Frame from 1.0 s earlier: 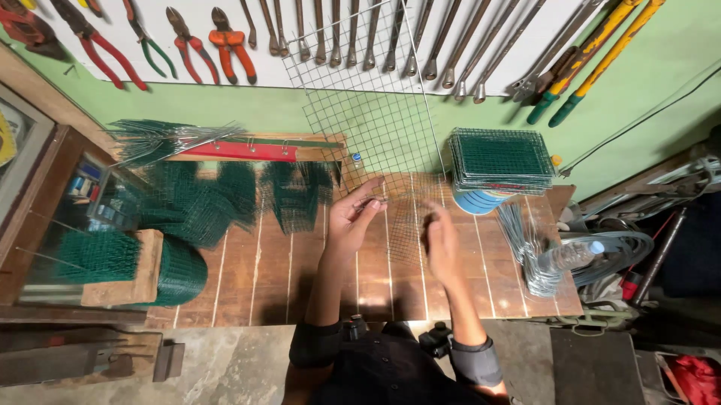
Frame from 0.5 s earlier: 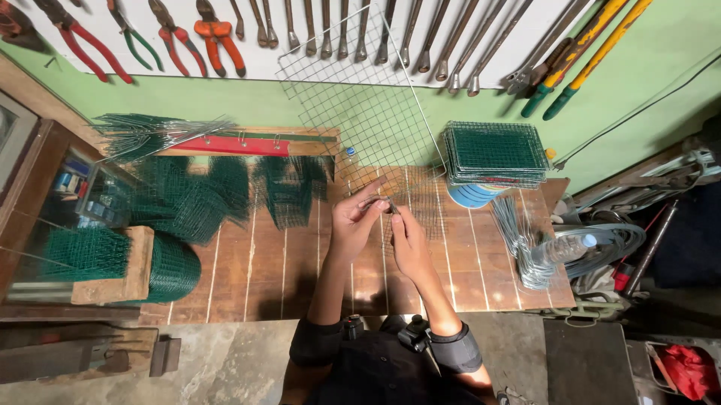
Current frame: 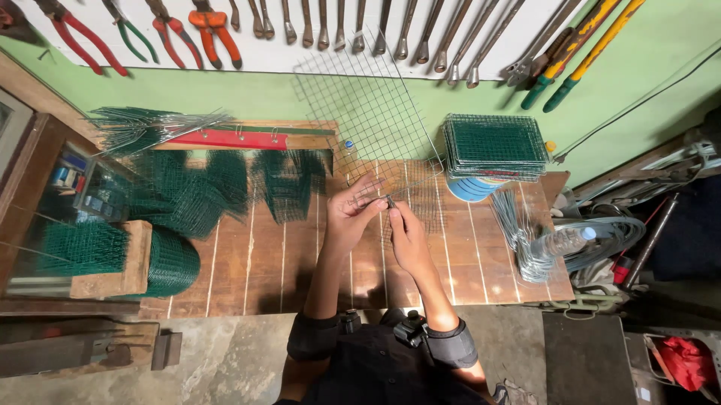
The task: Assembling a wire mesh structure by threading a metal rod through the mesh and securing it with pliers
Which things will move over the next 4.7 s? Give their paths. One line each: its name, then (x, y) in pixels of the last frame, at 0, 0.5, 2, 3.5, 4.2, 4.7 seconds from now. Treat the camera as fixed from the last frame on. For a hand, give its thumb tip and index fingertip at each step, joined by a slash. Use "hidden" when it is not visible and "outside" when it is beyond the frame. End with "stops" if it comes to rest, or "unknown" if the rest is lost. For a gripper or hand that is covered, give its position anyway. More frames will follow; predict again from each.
wire mesh panel with metal rod edge: (367, 115) (351, 108) (396, 142) (370, 119) (358, 126) (362, 143)
small red-handled pliers: (391, 206) (387, 206) (406, 210) (398, 221) (407, 246) (415, 247)
left hand: (381, 202)/(373, 171) (377, 201)/(375, 179) (374, 216)/(382, 189) (382, 222)/(381, 192) (362, 211)/(359, 186) (354, 221)/(351, 195)
right hand: (393, 210)/(387, 212) (388, 209)/(389, 222) (393, 223)/(399, 208) (392, 222)/(396, 209) (398, 248)/(406, 238) (391, 214)/(389, 214)

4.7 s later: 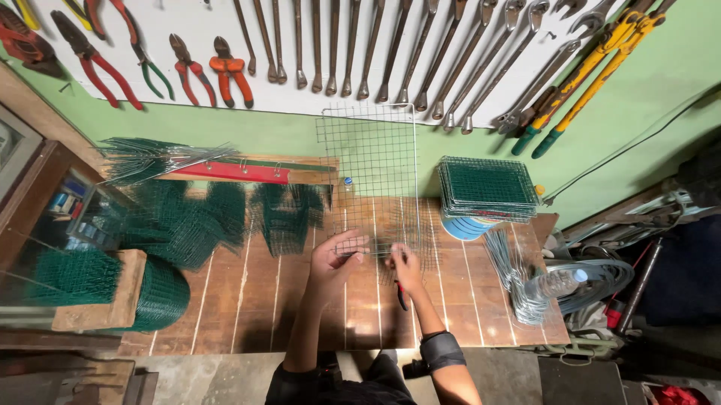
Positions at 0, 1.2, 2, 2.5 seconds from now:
wire mesh panel with metal rod edge: (370, 180) (466, 170) (485, 177) (477, 180)
left hand: (360, 255)/(357, 229) (400, 224)/(397, 198) (408, 219)/(404, 204) (401, 221)/(399, 211)
right hand: (393, 247)/(390, 247) (470, 210)/(477, 200) (476, 216)/(487, 207) (470, 220)/(481, 210)

